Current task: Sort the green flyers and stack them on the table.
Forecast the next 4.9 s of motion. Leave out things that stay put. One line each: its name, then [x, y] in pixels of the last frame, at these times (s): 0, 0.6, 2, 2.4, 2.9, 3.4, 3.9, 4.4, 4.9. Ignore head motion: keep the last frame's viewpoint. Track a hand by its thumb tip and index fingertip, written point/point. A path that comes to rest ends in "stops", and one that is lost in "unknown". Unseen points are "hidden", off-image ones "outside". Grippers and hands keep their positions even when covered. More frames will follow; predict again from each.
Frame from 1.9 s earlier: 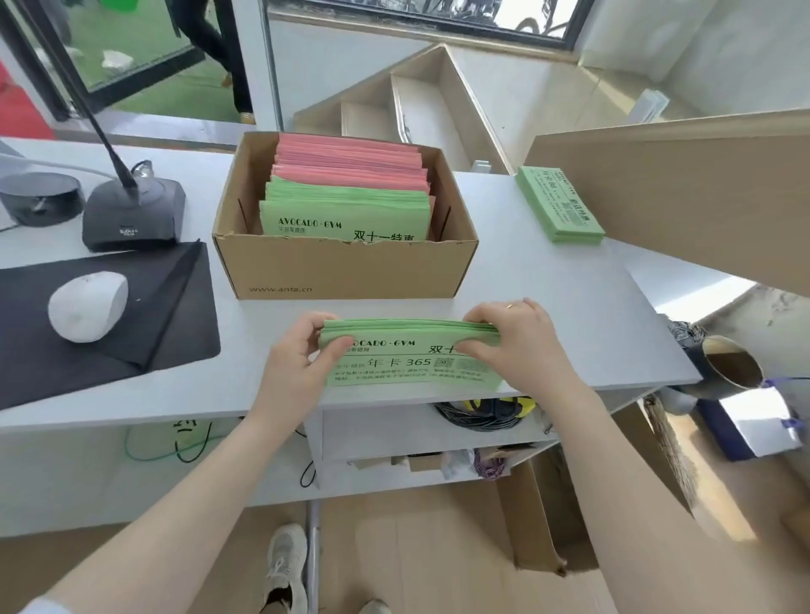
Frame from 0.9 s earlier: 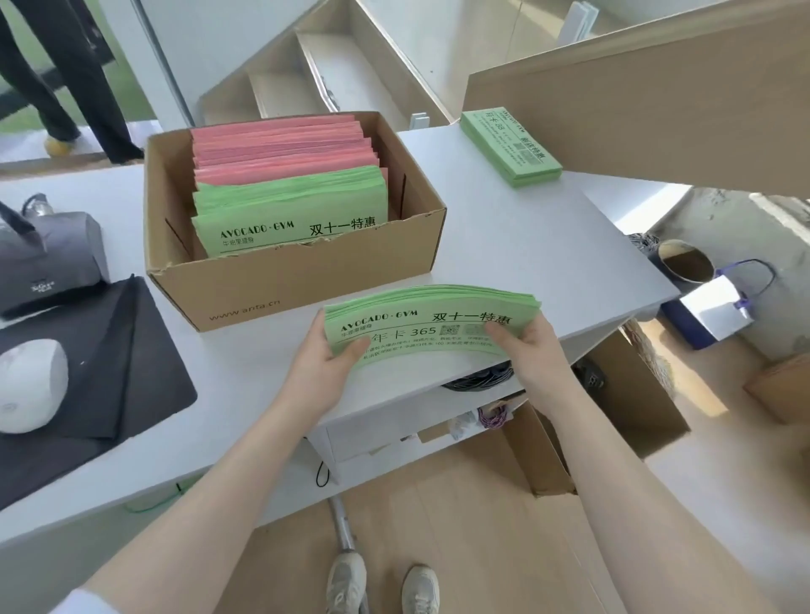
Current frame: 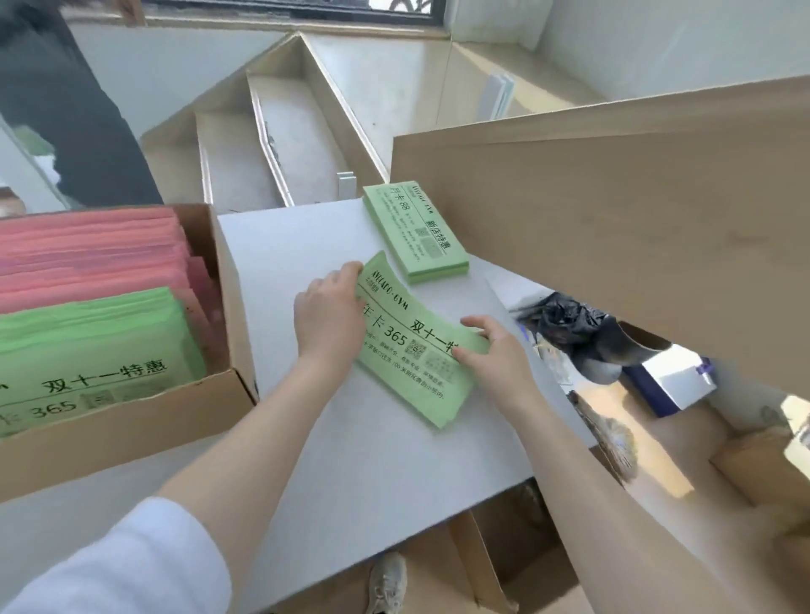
bundle of green 365 flyers: [411, 342] [376, 332] [350, 254] [355, 237] stops
bundle of green 365 flyers: [82, 377] [82, 377] [82, 377] [82, 377] [44, 383] [47, 400] [80, 402] outside [99, 568]
left hand: [354, 292]/[355, 260] [362, 324]/[340, 302] [355, 300]/[326, 266] [274, 298]/[274, 267] outside outside outside outside outside
right hand: [453, 348]/[458, 319] [426, 335]/[428, 322] [403, 295]/[406, 290] [285, 284]/[286, 291] [15, 358]/[16, 349] outside [39, 401]/[59, 360] outside [116, 588]/[125, 534]

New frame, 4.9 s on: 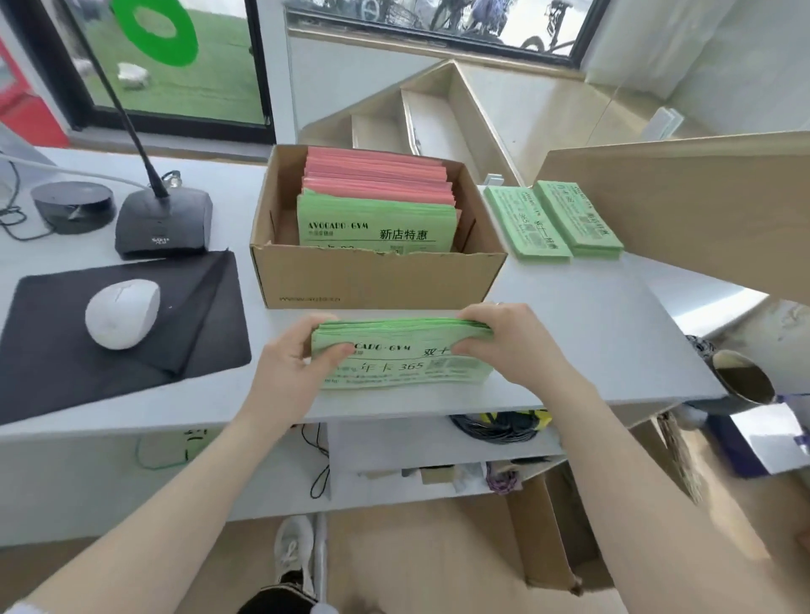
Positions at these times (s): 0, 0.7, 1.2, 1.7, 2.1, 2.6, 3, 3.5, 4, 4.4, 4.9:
bundle of green 365 flyers: [402, 353] [406, 358] [409, 348] [422, 332] [503, 278] [573, 235] [582, 208] [570, 225] [580, 216] [576, 214] [563, 228]
left hand: [351, 344]/[350, 324] [359, 360]/[347, 328] [340, 358]/[338, 332] [363, 313]/[364, 283] [471, 221]/[478, 185] [578, 213]/[560, 189] [590, 196]/[576, 165] [566, 207]/[570, 195] [624, 243]/[574, 210] [596, 243]/[569, 218] [561, 173]/[550, 177]
right hand: [451, 344]/[450, 322] [461, 359]/[462, 331] [478, 354]/[483, 328] [480, 328]/[487, 315] [557, 292]/[557, 280] [624, 254]/[628, 243] [627, 221]/[625, 218] [607, 234]/[608, 230] [599, 245]/[606, 217] [600, 243]/[605, 213] [592, 184]/[594, 183]

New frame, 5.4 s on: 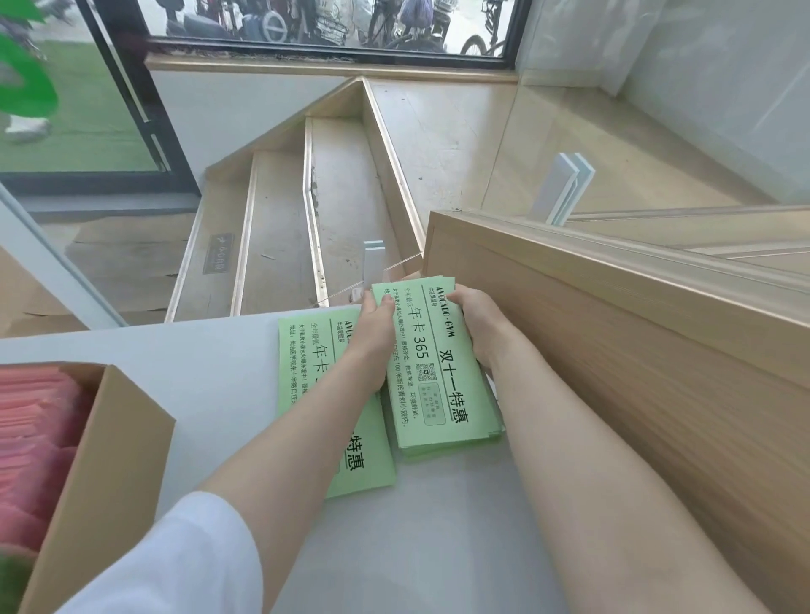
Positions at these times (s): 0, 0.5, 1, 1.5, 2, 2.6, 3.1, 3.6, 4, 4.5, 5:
left hand: [388, 295]/[378, 288] [407, 375]/[378, 356] [418, 386]/[381, 355] [190, 554]/[215, 537] outside outside outside unknown
right hand: [444, 297]/[424, 294] [476, 369]/[457, 348] [474, 392]/[462, 378] [291, 443]/[262, 430] outside outside outside unknown

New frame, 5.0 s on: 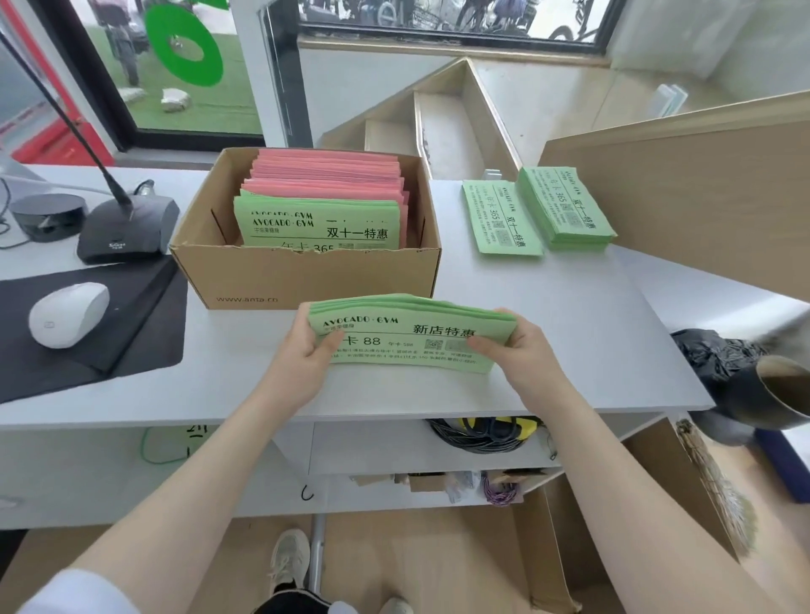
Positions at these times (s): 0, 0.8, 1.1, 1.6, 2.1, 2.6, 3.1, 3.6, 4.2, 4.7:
bundle of green 88 flyers: [410, 333] [565, 225] [574, 193] [566, 201] [566, 204] [569, 196] stops
bundle of green 365 flyers: [318, 225] [318, 225] [318, 225] [318, 225] [318, 225] [318, 225] [318, 225] [318, 225] [307, 242] [311, 250]
left hand: [339, 331]/[344, 313] [540, 157]/[526, 120] [555, 187]/[555, 169] [551, 181]/[550, 172] [557, 192]/[531, 186] [555, 178]/[543, 161] [428, 170]/[445, 163] [271, 185]/[289, 171] [260, 197]/[284, 188] [266, 237]/[275, 217]
right hand: [466, 342]/[467, 324] [612, 232]/[603, 220] [614, 199]/[605, 191] [594, 202]/[593, 203] [595, 197]/[578, 193] [593, 183]/[595, 178] [452, 191]/[437, 184] [329, 189]/[320, 177] [334, 238]/[318, 219] [324, 230]/[336, 227]

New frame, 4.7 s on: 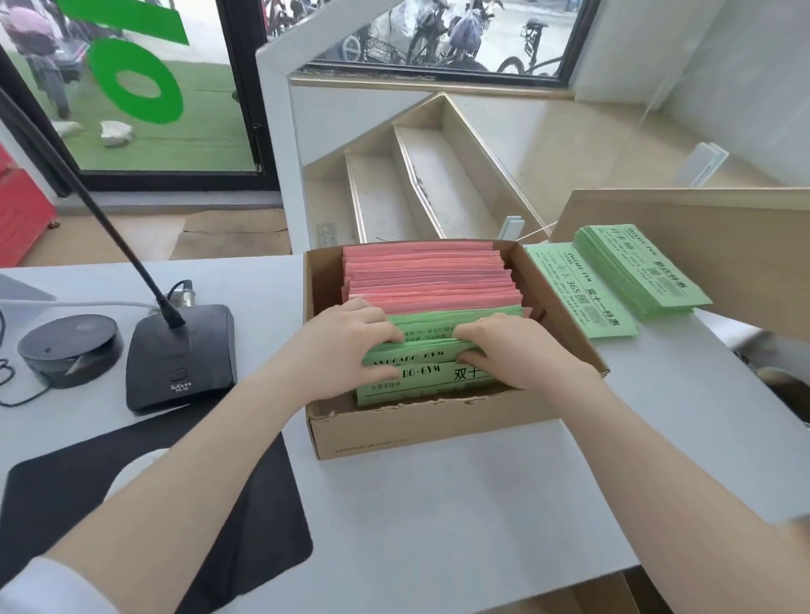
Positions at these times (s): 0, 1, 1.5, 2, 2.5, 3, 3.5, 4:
bundle of green 365 flyers: [428, 367] [676, 370] [636, 421] [656, 408] [709, 343] [673, 269] [627, 274] [629, 272]
left hand: [404, 375]/[397, 341] [672, 372]/[682, 362] [635, 447]/[619, 408] [635, 416]/[643, 392] [731, 307]/[733, 290] [679, 268]/[679, 235] [632, 264]/[630, 252] [639, 258]/[603, 243]
right hand: [454, 349]/[467, 345] [773, 370]/[797, 358] [735, 439]/[729, 407] [753, 413]/[770, 387] [777, 356]/[787, 355] [735, 279]/[725, 256] [675, 272]/[668, 273] [676, 274]/[657, 262]

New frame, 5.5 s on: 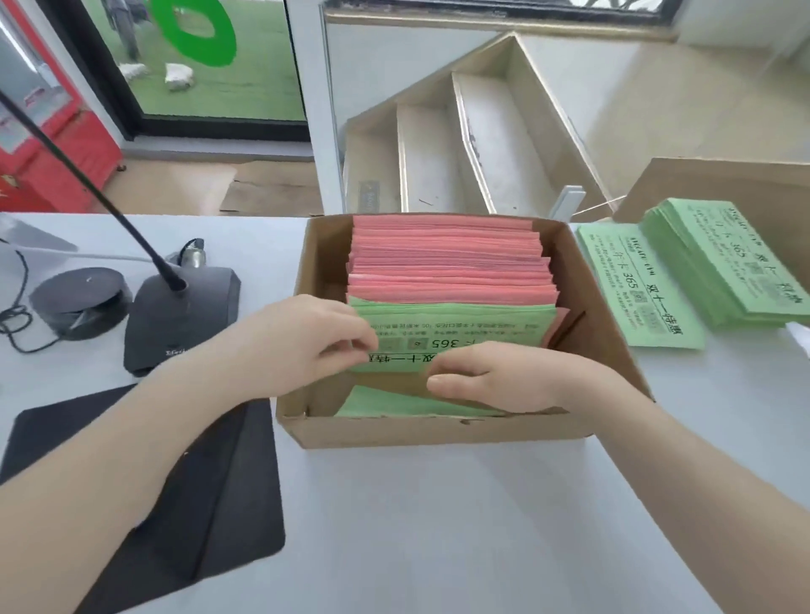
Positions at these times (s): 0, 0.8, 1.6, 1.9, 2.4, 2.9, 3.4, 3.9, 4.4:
bundle of green 365 flyers: [449, 337] [437, 359] [425, 352] [428, 361] [454, 324] [493, 546] [499, 522] [671, 578] [794, 410]
left hand: [372, 351]/[374, 355] [388, 362]/[392, 346] [366, 346]/[361, 323] [371, 346]/[364, 331] [377, 307]/[378, 283] [388, 541]/[407, 526] [396, 567]/[413, 552] [565, 546]/[608, 548] [761, 347]/[776, 325]
right hand: [421, 381]/[421, 386] [425, 359]/[425, 362] [457, 337]/[458, 322] [479, 361]/[491, 360] [521, 328]/[524, 305] [643, 563]/[661, 561] [585, 572]/[582, 531] outside outside

